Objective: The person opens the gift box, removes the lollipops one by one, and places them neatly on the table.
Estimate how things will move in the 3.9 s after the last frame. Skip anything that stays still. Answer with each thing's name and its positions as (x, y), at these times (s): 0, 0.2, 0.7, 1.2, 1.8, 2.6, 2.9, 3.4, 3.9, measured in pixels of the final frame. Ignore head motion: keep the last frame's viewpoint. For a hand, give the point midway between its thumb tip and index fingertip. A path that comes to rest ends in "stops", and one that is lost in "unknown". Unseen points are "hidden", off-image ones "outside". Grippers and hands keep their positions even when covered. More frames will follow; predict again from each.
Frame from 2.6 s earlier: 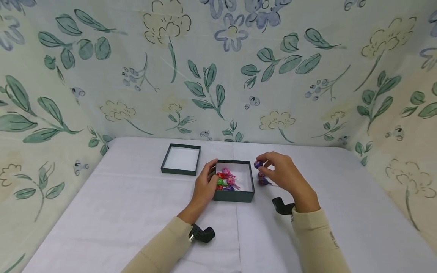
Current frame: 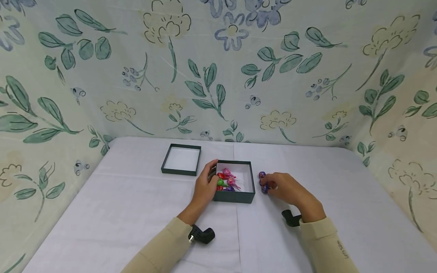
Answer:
right hand: (269, 190) (270, 189) (270, 186) (267, 183) (254, 176) (236, 181) (234, 183) (232, 186) (232, 189)

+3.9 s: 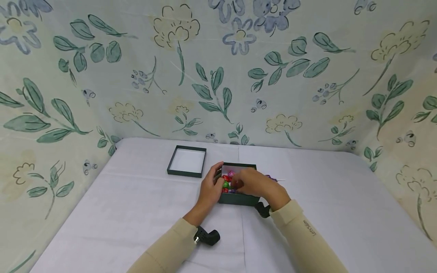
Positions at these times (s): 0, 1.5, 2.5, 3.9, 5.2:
purple lollipop: (234, 190) (234, 188) (236, 177) (266, 186) (270, 195)
right hand: (237, 192) (237, 189) (238, 179) (269, 188) (275, 198)

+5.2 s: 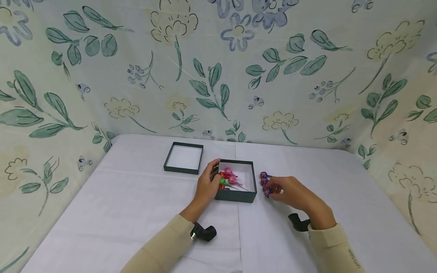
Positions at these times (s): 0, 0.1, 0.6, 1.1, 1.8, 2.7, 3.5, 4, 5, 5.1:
right hand: (271, 195) (272, 195) (272, 196) (272, 197) (272, 197) (272, 195) (257, 188) (244, 187) (233, 191) (233, 191)

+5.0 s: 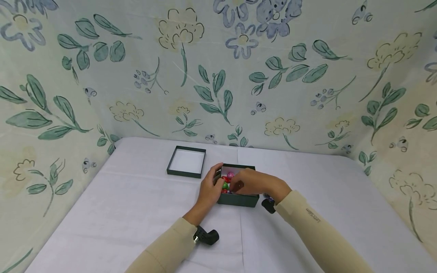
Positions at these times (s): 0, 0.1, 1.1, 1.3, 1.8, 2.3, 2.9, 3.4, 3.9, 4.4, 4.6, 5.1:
purple lollipop: hidden hidden hidden hidden hidden (232, 197) (237, 189) (243, 177) (256, 167) (262, 164) (266, 166) (270, 169)
right hand: (235, 195) (235, 195) (235, 193) (235, 193) (236, 196) (237, 199) (242, 190) (247, 178) (260, 169) (267, 167) (272, 167) (276, 169)

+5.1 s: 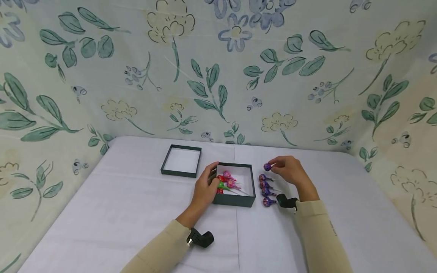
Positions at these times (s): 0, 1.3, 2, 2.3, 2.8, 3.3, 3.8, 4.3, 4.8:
right hand: (274, 167) (273, 170) (271, 171) (272, 170) (268, 166) (256, 166) (241, 171) (235, 174) (235, 174)

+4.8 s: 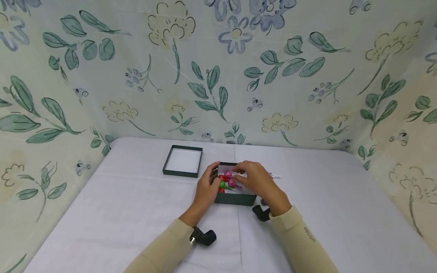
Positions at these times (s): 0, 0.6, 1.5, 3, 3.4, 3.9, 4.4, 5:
pink lollipop: (228, 174) (228, 174) (229, 175) (230, 175) (230, 169) (237, 165) (248, 162) (269, 162)
right hand: (236, 175) (230, 175) (231, 175) (231, 174) (232, 171) (239, 166) (251, 163) (274, 163)

